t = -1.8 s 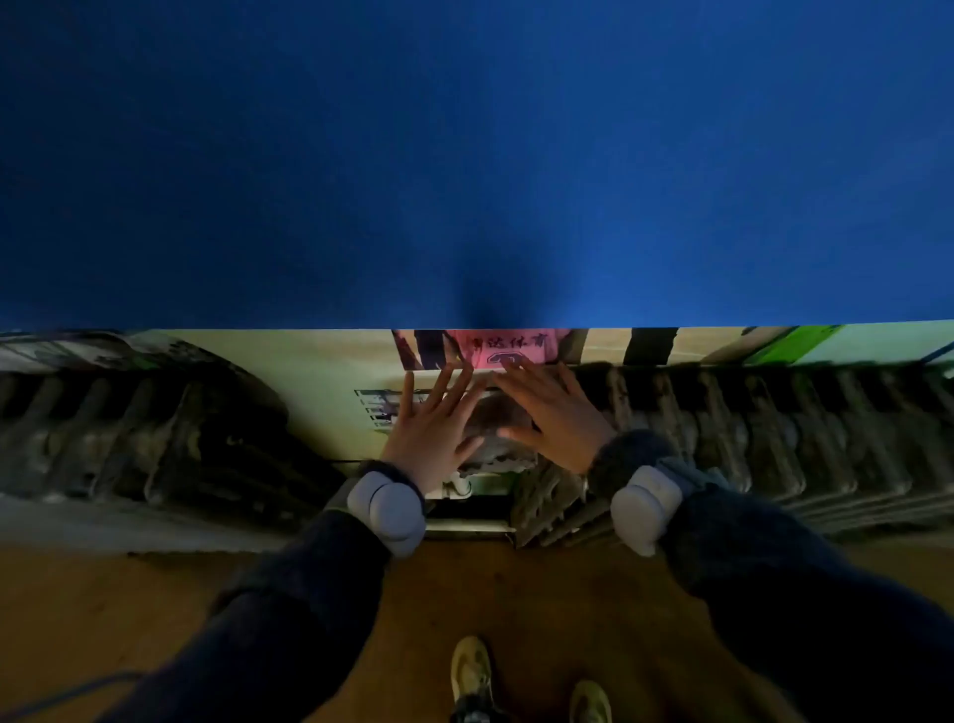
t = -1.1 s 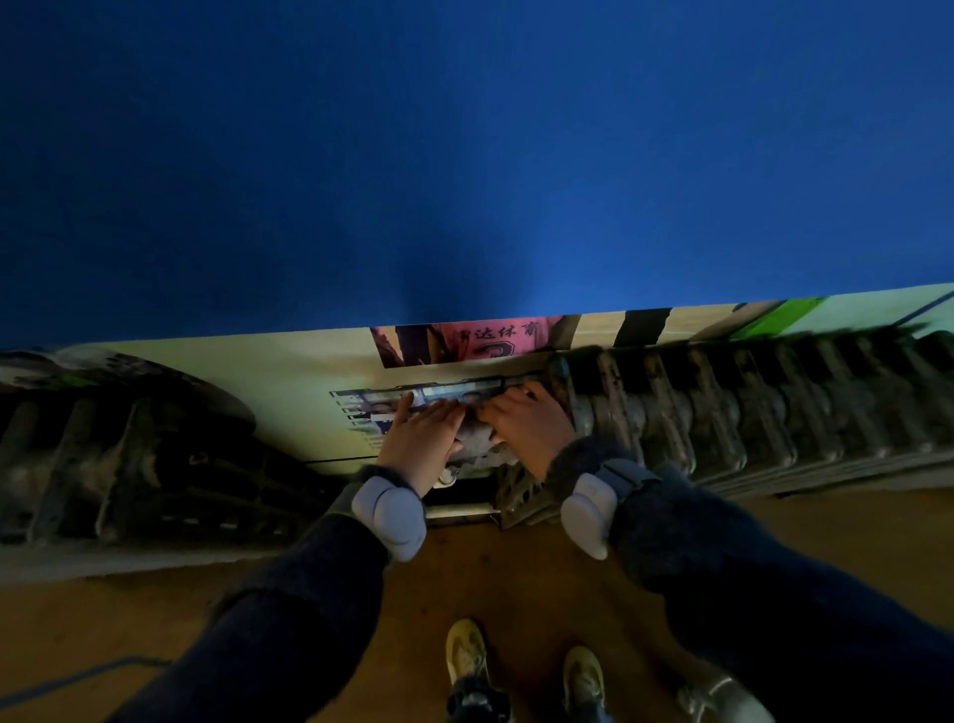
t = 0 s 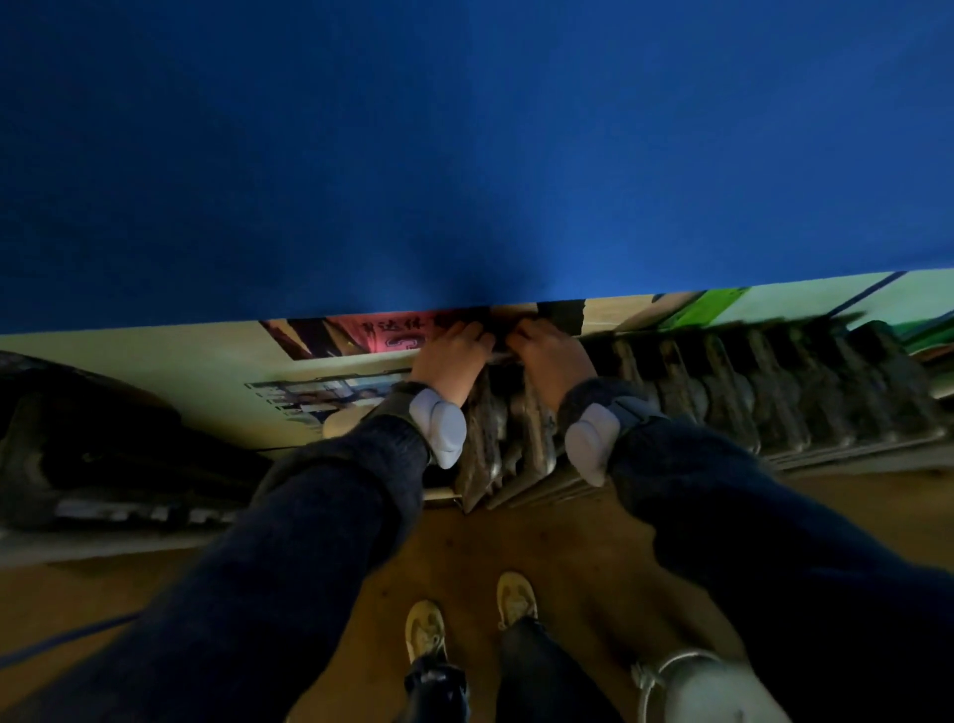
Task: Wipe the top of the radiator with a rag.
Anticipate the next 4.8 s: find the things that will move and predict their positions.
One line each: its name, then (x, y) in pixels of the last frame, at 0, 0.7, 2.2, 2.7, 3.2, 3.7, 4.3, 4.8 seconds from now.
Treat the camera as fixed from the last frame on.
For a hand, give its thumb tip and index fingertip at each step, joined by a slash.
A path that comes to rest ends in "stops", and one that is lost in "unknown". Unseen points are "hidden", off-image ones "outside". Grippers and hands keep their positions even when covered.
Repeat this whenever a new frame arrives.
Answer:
grey rag: (501, 358) (512, 440) (515, 454) (506, 364) (507, 396) (529, 467) (558, 358) (564, 396)
left hand: (484, 336)/(484, 329) (474, 467)/(491, 447) (490, 486)/(495, 484) (484, 364)/(488, 339) (487, 388)/(498, 368) (516, 452)/(512, 436) (547, 353)/(539, 338) (545, 391)/(551, 367)
right hand: (523, 351)/(503, 328) (548, 487)/(526, 454) (542, 472)/(521, 444) (528, 365)/(502, 337) (527, 391)/(509, 364) (550, 461)/(524, 433) (574, 356)/(555, 325) (577, 392)/(563, 363)

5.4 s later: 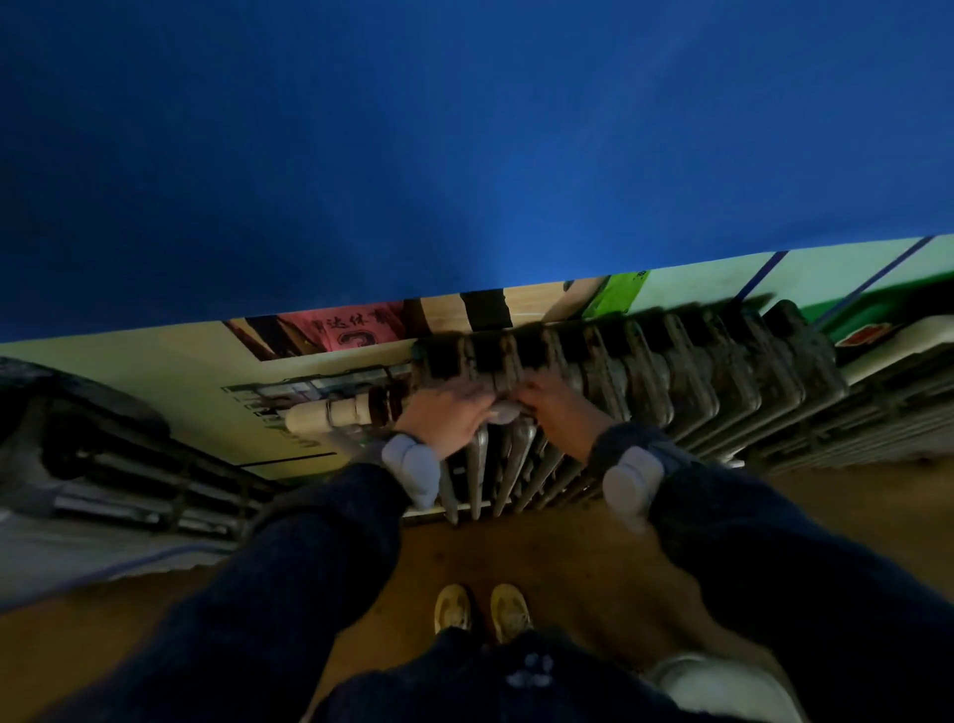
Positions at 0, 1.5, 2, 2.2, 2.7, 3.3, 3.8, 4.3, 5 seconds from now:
grey rag: (504, 411) (514, 449) (497, 367) (492, 349) (493, 361) (508, 438) (531, 383) (536, 339) (540, 381)
left hand: (491, 396)/(492, 386) (490, 460)/(486, 462) (457, 409)/(471, 363) (471, 338)/(485, 306) (475, 358)/(482, 333) (490, 433)/(502, 416) (503, 373)/(511, 358) (519, 326)/(514, 323) (523, 375)/(525, 351)
right hand: (528, 401)/(501, 387) (531, 437)/(502, 412) (505, 366)/(493, 340) (491, 354)/(488, 332) (497, 357)/(488, 335) (527, 435)/(506, 408) (546, 387)/(530, 367) (542, 337)/(526, 321) (554, 371)/(531, 358)

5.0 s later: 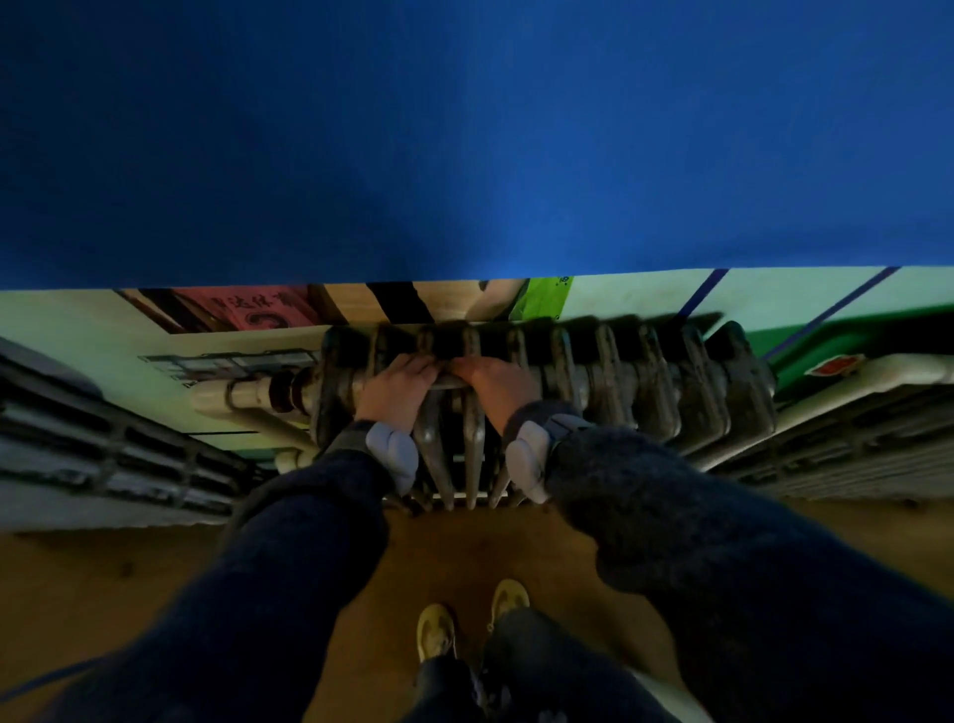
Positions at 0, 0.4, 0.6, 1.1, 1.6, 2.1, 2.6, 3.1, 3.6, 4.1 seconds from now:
grey rag: (449, 383) (446, 436) (455, 424) (447, 332) (442, 380) (445, 444) (464, 333) (450, 377) (456, 453) (497, 348)
left hand: (429, 376)/(439, 350) (420, 427)/(438, 400) (416, 415)/(441, 396) (424, 328)/(426, 325) (419, 376)/(434, 343) (412, 432)/(437, 405) (440, 331)/(444, 316) (427, 369)/(448, 338) (436, 447)/(451, 426) (453, 360)/(460, 351)
right hand: (463, 375)/(445, 358) (458, 432)/(440, 408) (474, 421)/(455, 413) (461, 331)/(447, 322) (453, 378)/(436, 360) (463, 444)/(441, 428) (485, 330)/(459, 312) (468, 372)/(458, 343) (485, 453)/(456, 432) (516, 357)/(487, 332)

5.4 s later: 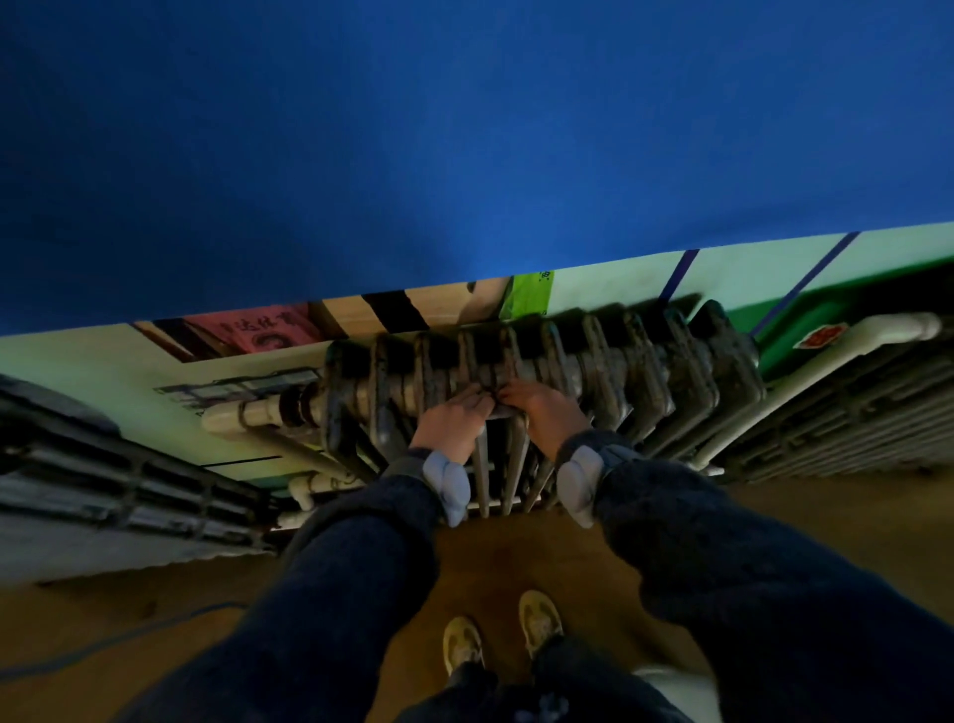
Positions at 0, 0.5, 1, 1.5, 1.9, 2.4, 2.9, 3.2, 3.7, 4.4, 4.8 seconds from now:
grey rag: (502, 411) (498, 346) (493, 347) (502, 385) (504, 424) (490, 332) (497, 376) (502, 411) (530, 344) (538, 350) (544, 381)
left hand: (475, 410)/(493, 384) (471, 340)/(482, 323) (463, 353)/(479, 328) (473, 379)/(486, 359) (477, 410)/(481, 406) (454, 337)/(473, 314) (470, 375)/(493, 346) (476, 407)/(494, 382) (498, 342)/(507, 331) (506, 350)/(527, 321) (513, 384)/(531, 359)
right hand: (517, 404)/(492, 382) (509, 353)/(489, 342) (506, 343)/(484, 326) (512, 378)/(487, 364) (527, 411)/(508, 411) (499, 337)/(479, 324) (514, 379)/(493, 362) (534, 403)/(498, 387) (562, 340)/(531, 333) (554, 340)/(531, 318) (565, 374)/(541, 355)

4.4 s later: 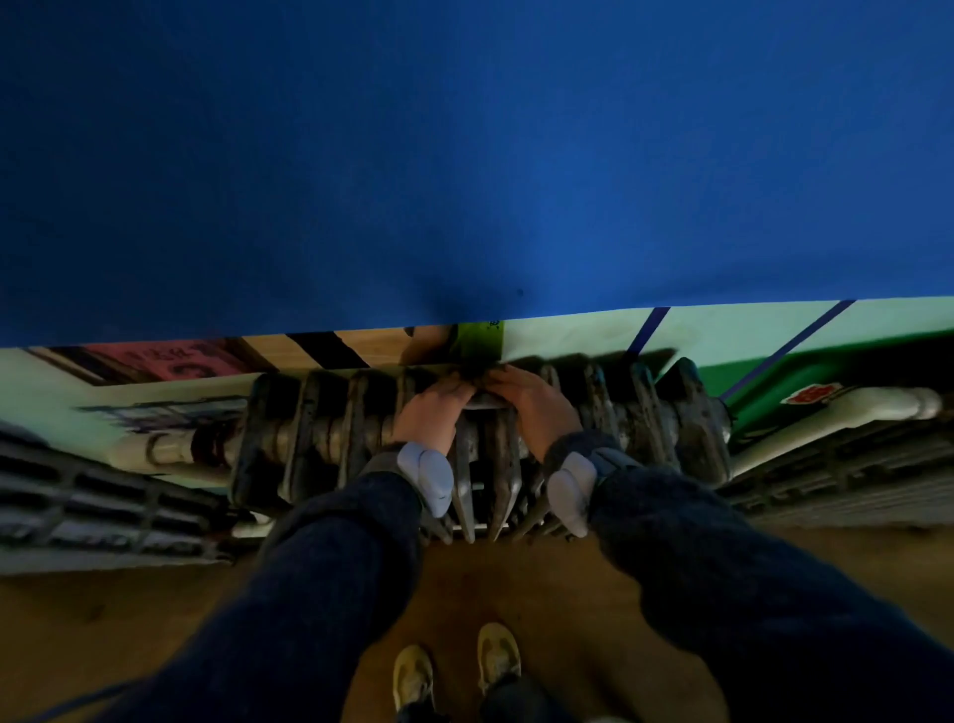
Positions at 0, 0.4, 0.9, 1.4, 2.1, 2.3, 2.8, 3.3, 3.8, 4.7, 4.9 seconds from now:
grey rag: (486, 402) (488, 440) (485, 490) (470, 376) (477, 403) (478, 424) (481, 475) (481, 370) (476, 401) (488, 442) (485, 392)
left hand: (449, 401)/(478, 368) (450, 443)/(476, 413) (455, 473)/(471, 467) (428, 375)/(448, 364) (449, 402)/(457, 381) (451, 423)/(459, 401) (447, 470)/(445, 471) (441, 366)/(453, 352) (469, 390)/(465, 381) (470, 436)/(461, 433) (457, 383)/(465, 371)
right hand: (504, 393)/(483, 365) (511, 435)/(488, 409) (520, 484)/(492, 465) (495, 384)/(469, 365) (501, 403)/(480, 373) (499, 428)/(482, 398) (513, 466)/(493, 458) (512, 372)/(486, 351) (492, 385)/(483, 372) (495, 442)/(497, 429) (501, 381)/(484, 367)

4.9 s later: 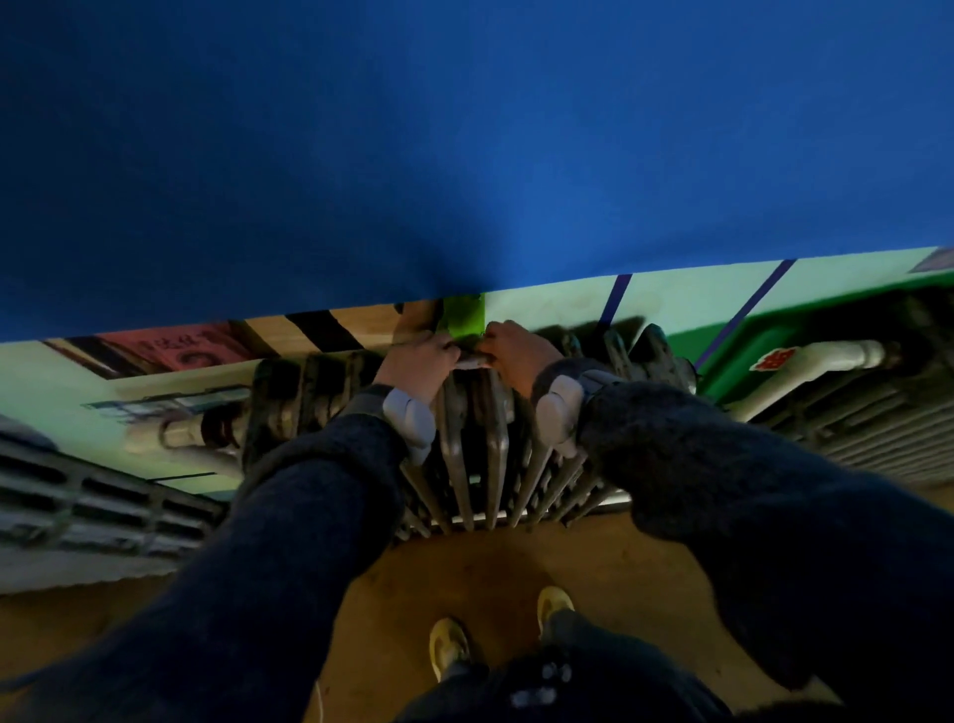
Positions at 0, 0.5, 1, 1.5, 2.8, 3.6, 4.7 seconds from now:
grey rag: (471, 362) (464, 361) (469, 395) (471, 438) (516, 367) (525, 413) (509, 379)
left hand: (445, 353)/(452, 344) (442, 356)/(447, 350) (457, 385)/(451, 386) (460, 427)/(451, 435) (500, 359)/(494, 355) (511, 408)/(491, 416) (499, 376)/(484, 378)
right hand: (485, 350)/(469, 341) (474, 344)/(464, 337) (483, 384)/(470, 376) (489, 428)/(478, 421) (529, 357)/(509, 344) (539, 409)/(544, 407) (531, 366)/(515, 358)

